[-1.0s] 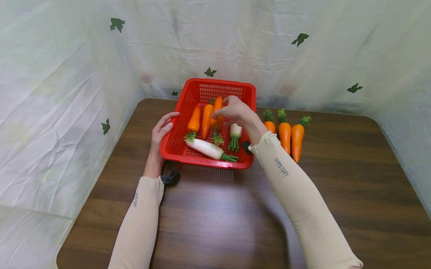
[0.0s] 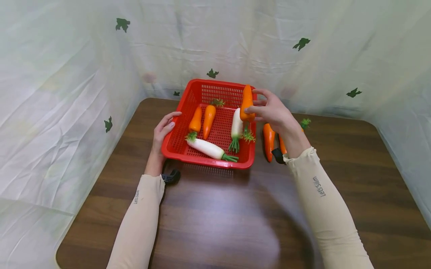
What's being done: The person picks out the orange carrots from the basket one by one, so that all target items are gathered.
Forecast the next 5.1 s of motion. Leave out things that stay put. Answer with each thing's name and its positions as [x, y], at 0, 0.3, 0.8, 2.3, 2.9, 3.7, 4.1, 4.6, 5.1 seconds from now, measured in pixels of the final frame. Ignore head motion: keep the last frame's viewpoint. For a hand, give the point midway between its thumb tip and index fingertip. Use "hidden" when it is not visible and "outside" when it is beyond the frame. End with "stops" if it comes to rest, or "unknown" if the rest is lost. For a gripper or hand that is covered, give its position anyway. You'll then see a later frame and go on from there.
orange carrot: [247, 105] [260, 108] [281, 116] [317, 145] [320, 145] stops
right hand: [242, 101] [255, 105] [275, 113] [312, 142] [316, 140] [311, 130] [295, 120] [267, 114] [248, 113]

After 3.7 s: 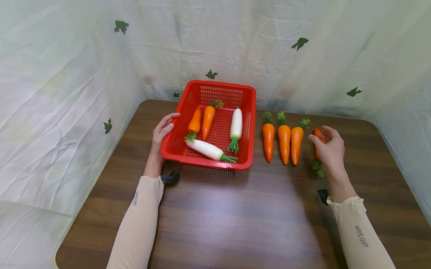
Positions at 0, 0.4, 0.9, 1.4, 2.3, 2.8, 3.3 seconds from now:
right hand: [310, 130] [294, 120] [265, 114] [247, 114] [227, 107] [215, 105] [206, 108]

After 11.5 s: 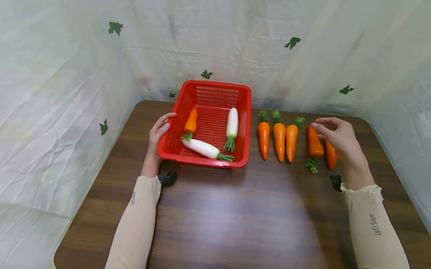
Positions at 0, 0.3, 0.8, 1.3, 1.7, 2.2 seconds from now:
right hand: [307, 124] [290, 117] [264, 114] [241, 111] [232, 105] [216, 101]

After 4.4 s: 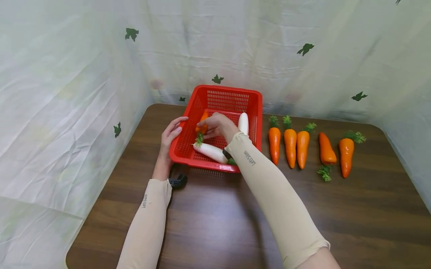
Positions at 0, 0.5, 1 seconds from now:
orange carrot: [202, 123] [207, 120] [211, 113]
right hand: [194, 124] [203, 118] [201, 119]

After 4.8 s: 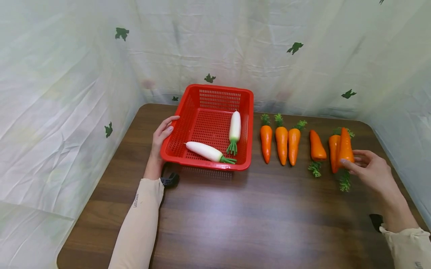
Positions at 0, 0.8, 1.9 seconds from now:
orange carrot: [345, 149] [357, 158] [351, 150]
right hand: [340, 155] [356, 164] [336, 141]

